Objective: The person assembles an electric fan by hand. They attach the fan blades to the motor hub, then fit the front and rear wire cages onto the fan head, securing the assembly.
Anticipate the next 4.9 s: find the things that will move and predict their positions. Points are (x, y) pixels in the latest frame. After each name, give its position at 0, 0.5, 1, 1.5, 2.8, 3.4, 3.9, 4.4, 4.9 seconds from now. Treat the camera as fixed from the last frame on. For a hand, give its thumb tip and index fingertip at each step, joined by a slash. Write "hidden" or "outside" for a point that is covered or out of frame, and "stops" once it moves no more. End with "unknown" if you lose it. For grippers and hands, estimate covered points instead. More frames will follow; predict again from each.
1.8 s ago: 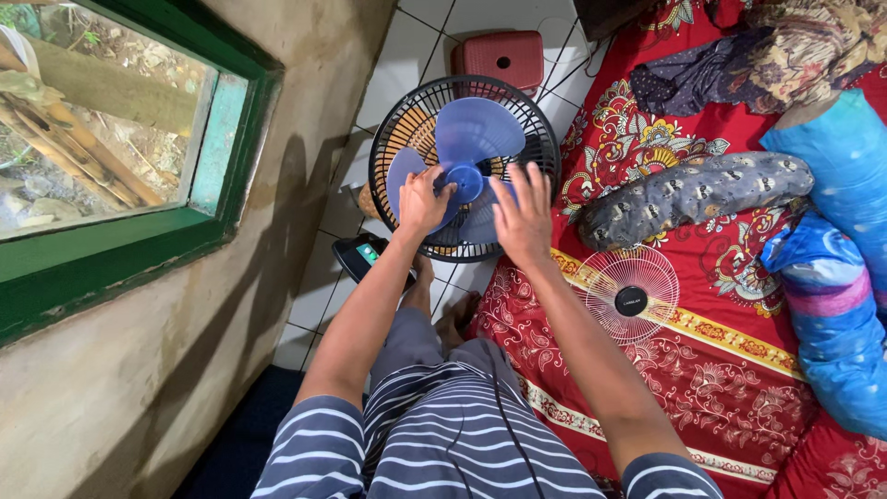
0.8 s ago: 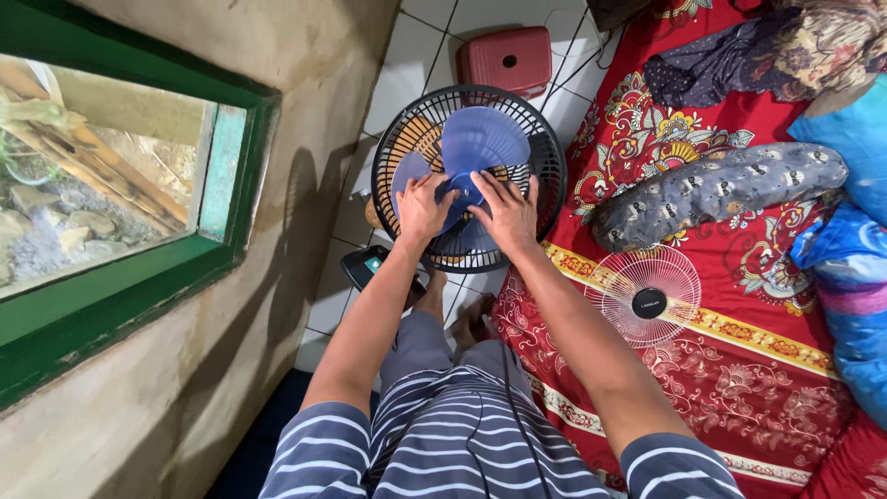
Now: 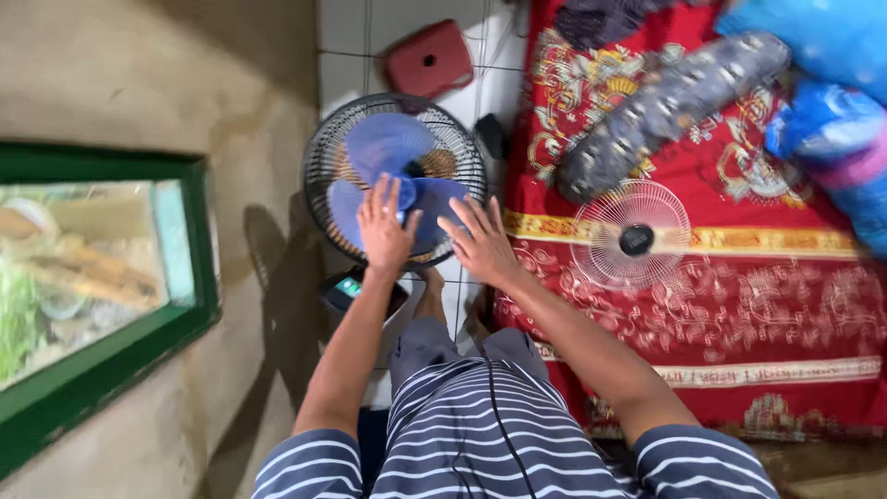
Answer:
blue three-blade fan propeller: (399, 191) (401, 205) (379, 201) (401, 194) (418, 201) (388, 190) stops
white wire front cage: (635, 240) (635, 240) (635, 240) (635, 240) (635, 240) (635, 240) (635, 240) (635, 240) (675, 226)
left hand: (417, 213)/(393, 181) (415, 216)/(397, 190) (393, 186)/(354, 195) (405, 205)/(381, 211) (421, 207)/(419, 220) (514, 273)/(506, 271) (540, 282)/(536, 275) (533, 283)/(528, 279) (516, 276)/(512, 271)
right hand: (454, 245)/(442, 219) (531, 306)/(524, 286) (568, 321)/(562, 300) (567, 314)/(563, 295) (506, 258)/(499, 241) (545, 283)/(542, 267) (590, 303)/(589, 297) (648, 254)/(626, 270) (672, 267)/(651, 273)

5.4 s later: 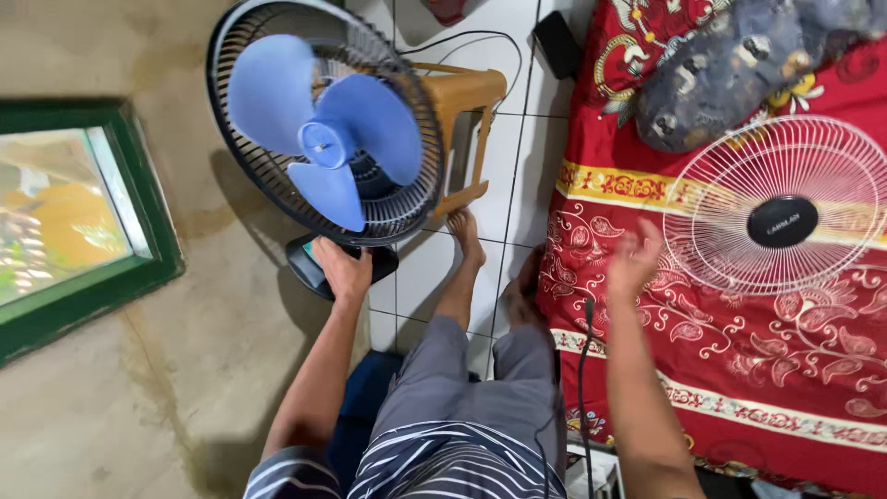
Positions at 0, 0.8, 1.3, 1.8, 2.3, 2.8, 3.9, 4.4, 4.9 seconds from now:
blue three-blade fan propeller: (324, 143) (323, 114) (252, 153) (273, 142) (318, 160) (263, 256) (371, 130) (331, 179) (313, 197)
black fan body with rear cage: (330, 125) (332, 104) (253, 131) (276, 125) (317, 140) (291, 191) (385, 108) (350, 157) (338, 175)
yellow and grey cloth: hidden (379, 159) (444, 164) (435, 120) (448, 145) (448, 145) hidden hidden hidden
black blade lock nut: hidden hidden hidden hidden (529, 226) (555, 229) (339, 221) (340, 214) (272, 232)
left hand: (368, 242)/(343, 232) (369, 212)/(366, 196) (341, 220)/(336, 208) (351, 204)/(349, 196) (399, 224)/(398, 217) (410, 234)/(408, 228) (409, 218)/(408, 211) (335, 249)/(337, 233) (327, 236)/(294, 225)
right hand: (631, 237)/(655, 222) (429, 197)/(427, 172) (474, 160)/(472, 152) (416, 175)/(416, 143) (538, 240)/(551, 220) (547, 236)/(561, 217) (353, 229)/(335, 215) (341, 221)/(325, 189) (287, 242)/(260, 221)

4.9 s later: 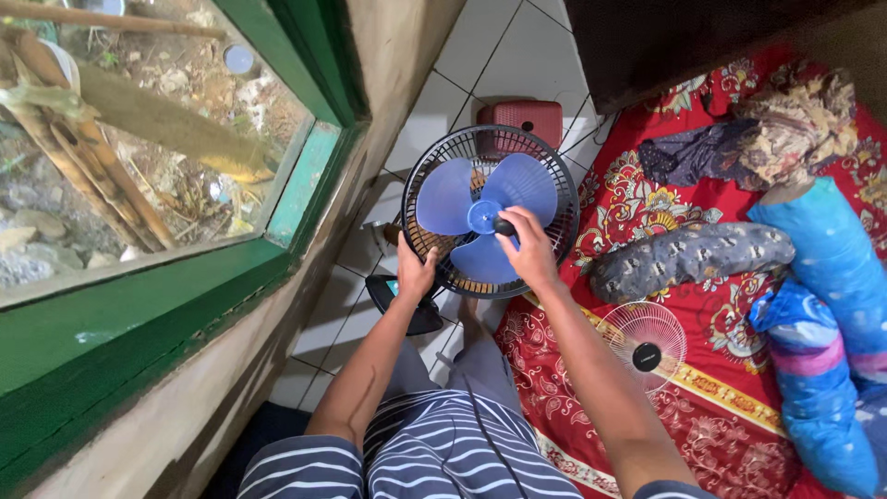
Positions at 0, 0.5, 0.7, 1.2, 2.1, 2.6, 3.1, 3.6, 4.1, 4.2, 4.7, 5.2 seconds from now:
left hand: (432, 249)/(402, 228) (435, 272)/(419, 254) (439, 274)/(420, 257) (472, 264)/(457, 235) (491, 249)/(476, 224) stops
right hand: (499, 237)/(505, 215) (495, 234)/(488, 215) (493, 235)/(485, 216) (498, 242)/(490, 224) (497, 248)/(493, 229) (491, 251)/(496, 223) (500, 249)/(499, 226) (489, 246)/(503, 227) (502, 243)/(494, 225) (496, 243)/(498, 223) (501, 245)/(491, 224) (494, 247)/(498, 214)

